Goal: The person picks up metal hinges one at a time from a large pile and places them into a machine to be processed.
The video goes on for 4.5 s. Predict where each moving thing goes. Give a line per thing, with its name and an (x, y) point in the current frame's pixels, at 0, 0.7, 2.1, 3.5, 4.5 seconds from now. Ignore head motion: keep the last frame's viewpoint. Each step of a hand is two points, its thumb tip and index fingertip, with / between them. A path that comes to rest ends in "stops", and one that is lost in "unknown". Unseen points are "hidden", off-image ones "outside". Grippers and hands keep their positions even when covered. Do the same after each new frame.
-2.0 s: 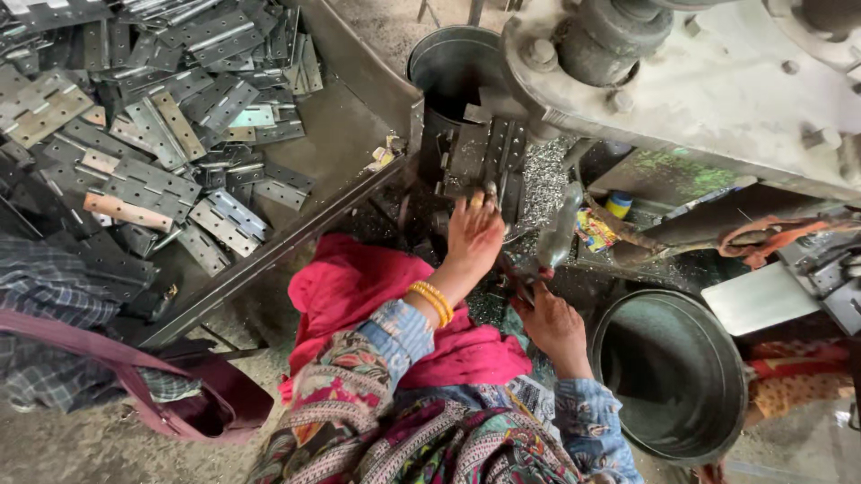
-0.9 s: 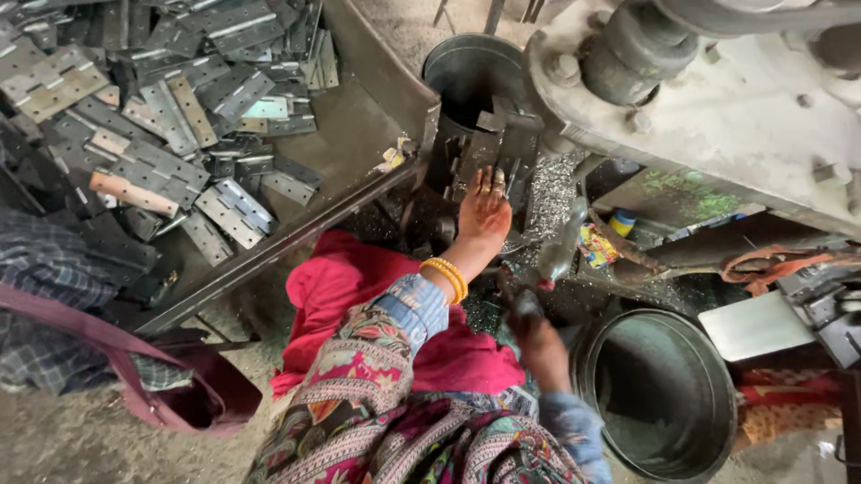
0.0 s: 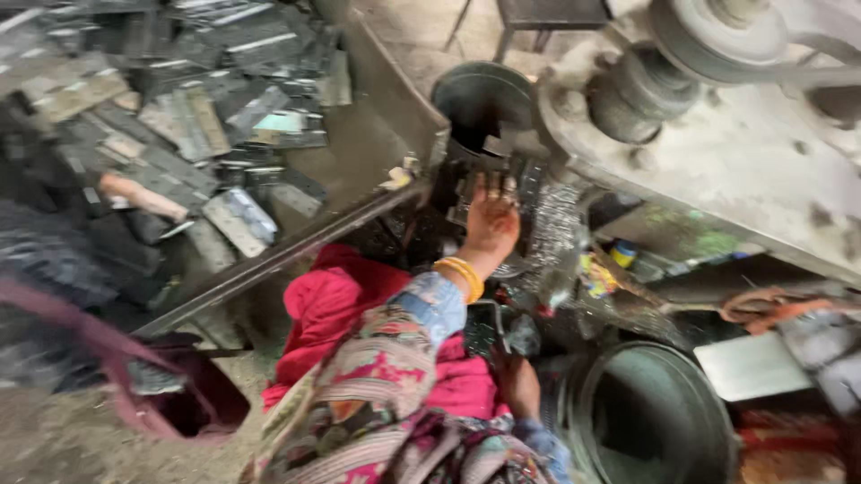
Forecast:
dark steel hinge: (522, 181) (518, 212) (521, 193) (522, 180) (522, 180)
grey steel hinge: (299, 192) (299, 192) (299, 192) hidden (353, 186)
metal machine lever handle: (500, 336) (522, 326) (511, 322) (526, 314) (522, 320)
left hand: (507, 202)/(509, 181) (547, 239)/(555, 222) (506, 229)/(509, 206) (306, 188)/(304, 195) (341, 191)/(327, 153)
right hand: (493, 350)/(505, 354) (518, 331)/(536, 319) (512, 349)/(520, 352) (524, 331)/(546, 317) (521, 335)/(540, 320)

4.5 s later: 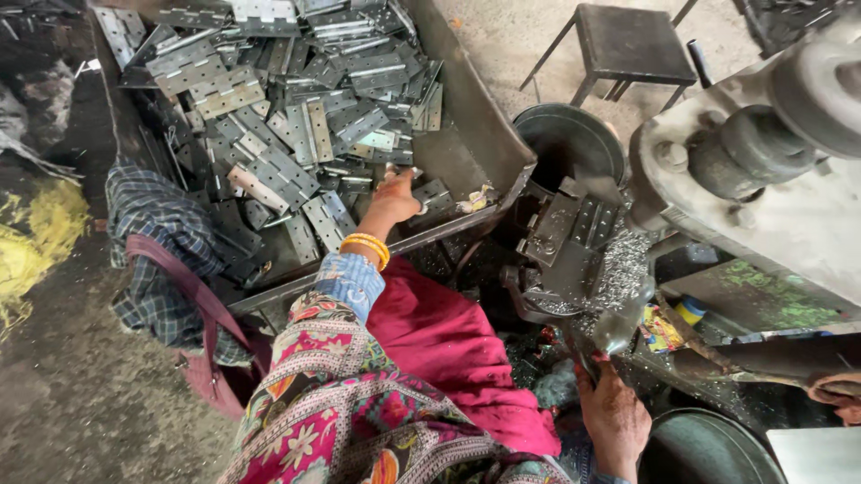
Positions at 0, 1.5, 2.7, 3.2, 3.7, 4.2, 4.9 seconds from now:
grey steel hinge: (429, 203) (570, 253) (589, 219) (596, 213) (578, 276) (564, 270) (582, 240)
metal machine lever handle: (581, 355) (568, 349) (559, 350) (556, 356) (576, 351) (575, 344) (567, 354)
left hand: (419, 205)/(412, 170) (567, 260)/(568, 237) (574, 245)/(579, 226) (585, 236)/(586, 216) (584, 277)/(598, 261) (555, 274)/(561, 257) (568, 263)/(570, 241)
right hand: (580, 370)/(600, 358) (556, 374)/(563, 379) (548, 380)/(556, 390) (546, 375)/(553, 379) (563, 362)/(582, 360) (563, 365)/(582, 358) (555, 368)/(560, 372)

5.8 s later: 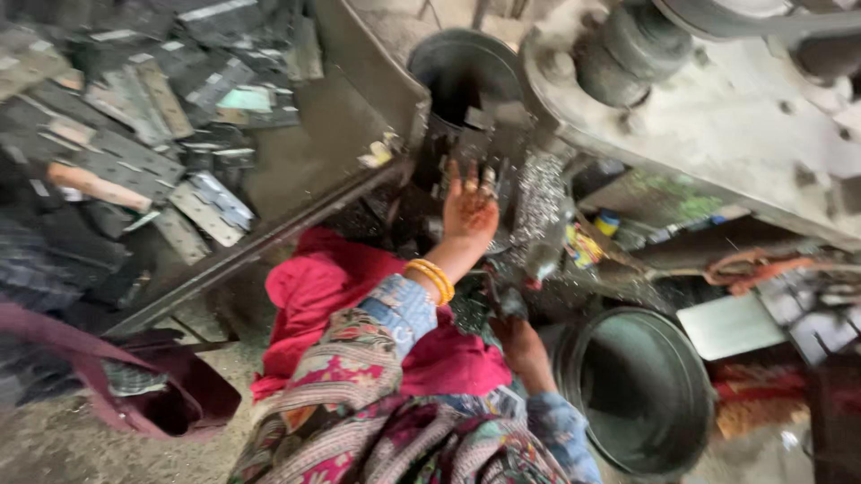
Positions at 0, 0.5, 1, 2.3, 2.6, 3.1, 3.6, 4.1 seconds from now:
grey steel hinge: (500, 172) (503, 168) (498, 147) hidden hidden hidden hidden hidden
shiny bluish steel hinge: (211, 208) (211, 208) (211, 208) (227, 181) (293, 182) (271, 184) (387, 165) (480, 208)
metal machine lever handle: (495, 296) (494, 293) (484, 305) (547, 291) (547, 291) (516, 291) (503, 302) (502, 297)
left hand: (485, 193)/(488, 176) (489, 173)/(491, 152) (487, 168)/(495, 146) (193, 194)/(204, 173) (275, 178)/(259, 151) (265, 200)/(241, 163) (380, 186)/(379, 162) (485, 217)/(483, 187)
right hand: (496, 316)/(503, 316) (491, 325)/(501, 328) (481, 328)/(489, 320) (660, 334)/(675, 306) (568, 304)/(577, 264) (516, 310)/(530, 276) (505, 334)/(518, 304) (498, 321)/(515, 298)

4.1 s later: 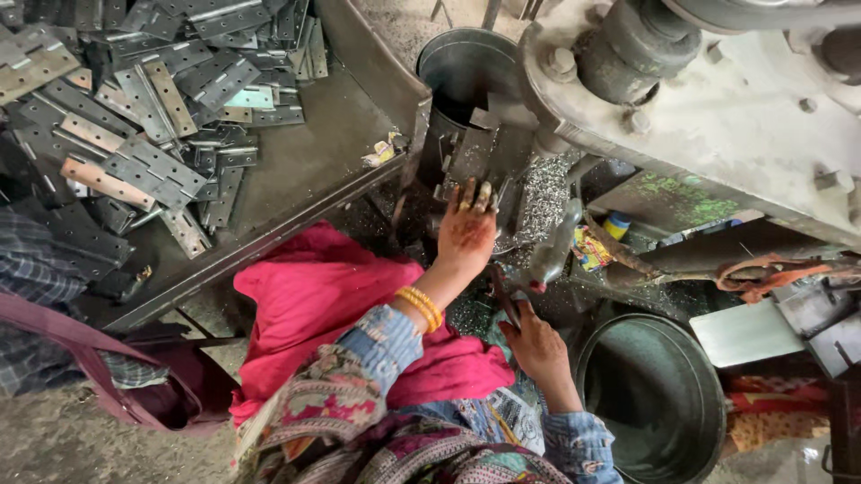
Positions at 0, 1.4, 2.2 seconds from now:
shiny bluish steel hinge: (487, 210) (497, 179) (508, 156)
left hand: (492, 219)/(490, 188) (492, 197)/(489, 174) (498, 179)/(499, 157)
right hand: (503, 323)/(521, 301) (494, 333)/(496, 324) (486, 332)/(490, 336)

